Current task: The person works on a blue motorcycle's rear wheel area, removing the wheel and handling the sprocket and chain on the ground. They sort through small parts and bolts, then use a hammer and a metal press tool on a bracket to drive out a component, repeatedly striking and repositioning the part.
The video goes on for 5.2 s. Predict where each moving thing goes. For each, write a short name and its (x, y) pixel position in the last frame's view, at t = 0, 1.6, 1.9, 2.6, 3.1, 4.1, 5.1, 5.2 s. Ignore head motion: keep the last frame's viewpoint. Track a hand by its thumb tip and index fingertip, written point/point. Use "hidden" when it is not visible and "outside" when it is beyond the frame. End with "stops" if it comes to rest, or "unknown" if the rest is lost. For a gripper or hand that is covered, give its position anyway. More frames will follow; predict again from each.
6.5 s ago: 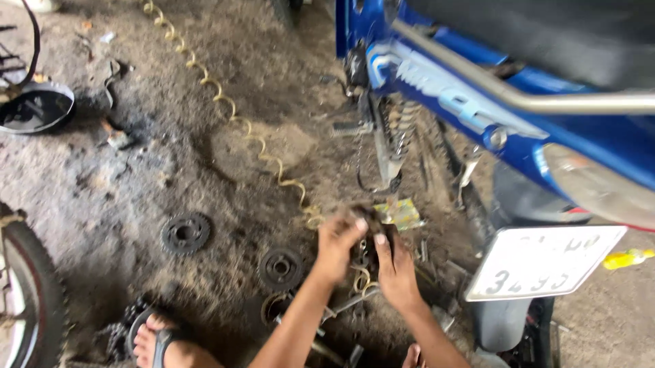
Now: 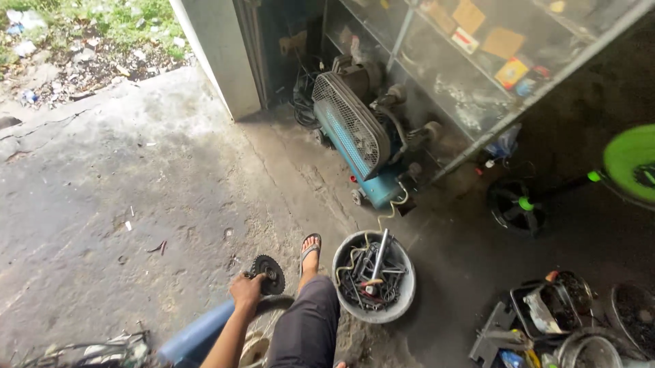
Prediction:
steel hammer with pipe handle: hidden hidden hidden outside (490, 360) (458, 367) outside outside
notched metal stand with upright bracket: (493, 332) (493, 332) (493, 332) (493, 332) (493, 332) (461, 318) (454, 320) (454, 320)

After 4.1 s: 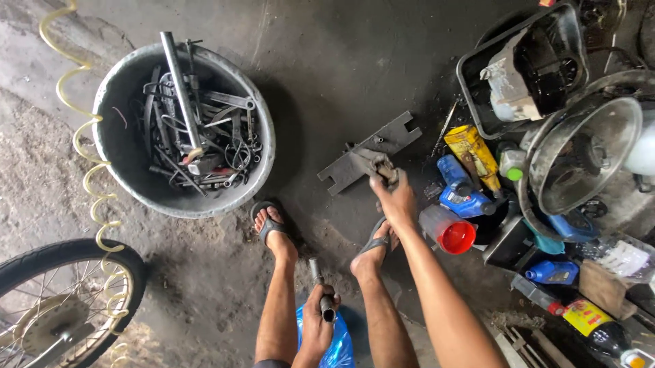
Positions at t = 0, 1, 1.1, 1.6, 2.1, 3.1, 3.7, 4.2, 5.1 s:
steel hammer with pipe handle: (321, 288) (424, 254) (421, 257) (415, 194) (391, 180) (392, 186) (488, 267) (465, 308) (406, 300)
short thick metal bolt: hidden (353, 204) (362, 193) hidden hidden (384, 142) (398, 174) (409, 200) (388, 186)
left hand: (336, 301)/(333, 297) (358, 213)/(359, 204) (365, 198)/(361, 186) (379, 133)/(367, 138) (384, 138)/(372, 135) (396, 137)/(381, 136) (578, 181)/(563, 167) (412, 194)/(408, 179) (388, 197)/(381, 183)
right hand: (373, 178)/(392, 178) (415, 230)/(421, 239) (413, 233)/(417, 242) (397, 184)/(403, 186) (386, 186)/(388, 176) (389, 193)/(394, 192) (486, 227)/(487, 224) (469, 276)/(470, 287) (400, 273)/(403, 282)

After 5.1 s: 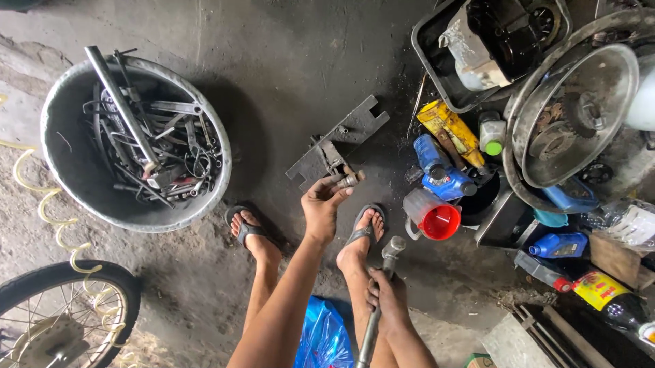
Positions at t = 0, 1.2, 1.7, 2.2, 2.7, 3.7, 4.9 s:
steel hammer with pipe handle: (380, 298) (384, 279) (383, 298) (376, 282) (365, 225) (375, 213) (369, 217)
short thick metal bolt: (349, 180) (348, 164) (320, 189) (329, 179) (323, 178) (315, 178) (310, 176)
left hand: (349, 191)/(342, 177) (344, 178)/(338, 170) (321, 187)/(322, 174) (337, 187)/(330, 178) (333, 187)/(327, 176) (336, 188)/(327, 175) (319, 268)/(311, 246)
right hand: (372, 270)/(375, 280) (372, 250)/(377, 254) (371, 268)/(377, 278) (365, 253)/(371, 262) (352, 227)/(360, 223) (352, 214)/(362, 214) (348, 216)/(355, 221)

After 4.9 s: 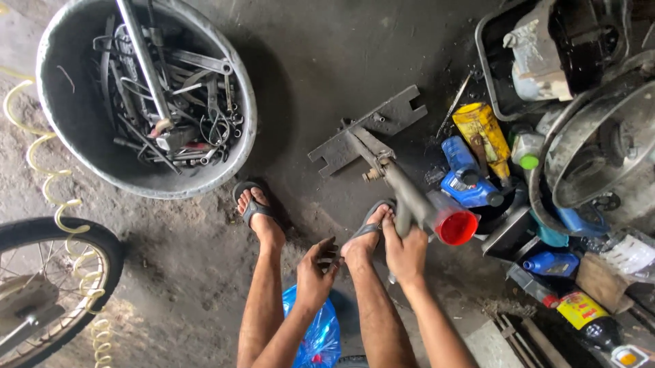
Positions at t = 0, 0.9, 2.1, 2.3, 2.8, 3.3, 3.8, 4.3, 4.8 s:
steel hammer with pipe handle: (403, 215) (400, 211) (362, 261) (375, 251) (378, 228) (379, 237) (365, 217) (364, 211) (408, 220)
notched metal stand with upright bracket: (367, 134) (367, 134) (339, 104) (340, 137) (327, 138) (329, 142) (326, 134) (327, 129) (325, 128)
left hand: (338, 261)/(332, 237) (342, 212)/(337, 201) (356, 157)/(345, 149) (349, 153)/(321, 146) (317, 110)/(337, 115) (307, 121)/(332, 125) (298, 113)/(325, 121) stops
right hand: (382, 211)/(385, 217) (387, 210)/(390, 214) (350, 253)/(353, 267) (362, 243)/(363, 257) (371, 213)/(369, 223) (385, 225)/(379, 230) (385, 213)/(381, 214) (377, 201)/(372, 214) (398, 209)/(399, 216)

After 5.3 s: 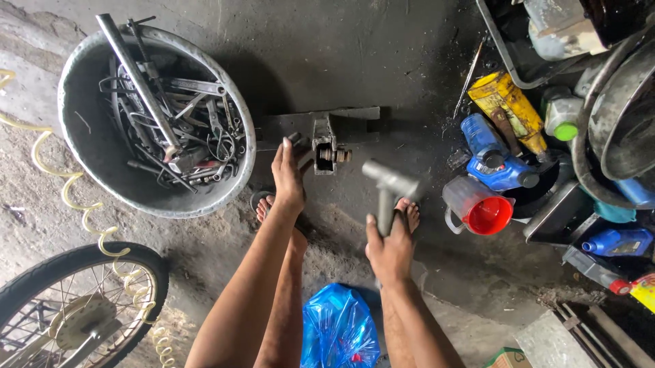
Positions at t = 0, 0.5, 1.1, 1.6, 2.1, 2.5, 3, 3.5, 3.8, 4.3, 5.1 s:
steel hammer with pipe handle: (387, 213) (343, 193) (387, 208) (387, 250) (377, 190) (376, 181) (391, 196) (375, 192) (381, 191) (390, 186) (384, 186)
notched metal stand with upright bracket: (321, 131) (321, 131) (321, 131) (328, 128) (322, 127) (322, 127) (322, 127) (324, 124) (324, 122) (329, 116) (322, 118)
left hand: (285, 140)/(299, 134) (282, 170)/(295, 163) (299, 168)/(292, 152) (351, 148)/(341, 117) (313, 155)/(313, 128) (312, 168)/(309, 142) (294, 139)/(296, 124) (301, 102)/(322, 84) (285, 100)/(311, 80) (292, 96)/(305, 77) (279, 115)/(290, 95)
right hand: (369, 214)/(388, 211) (353, 214)/(364, 191) (368, 209)/(383, 206) (371, 240)/(376, 241) (365, 199)/(384, 179) (370, 202)/(384, 162) (379, 184)/(386, 193) (361, 187)/(371, 193) (363, 185)/(374, 192) (373, 177)/(383, 186) (372, 179)/(382, 186)

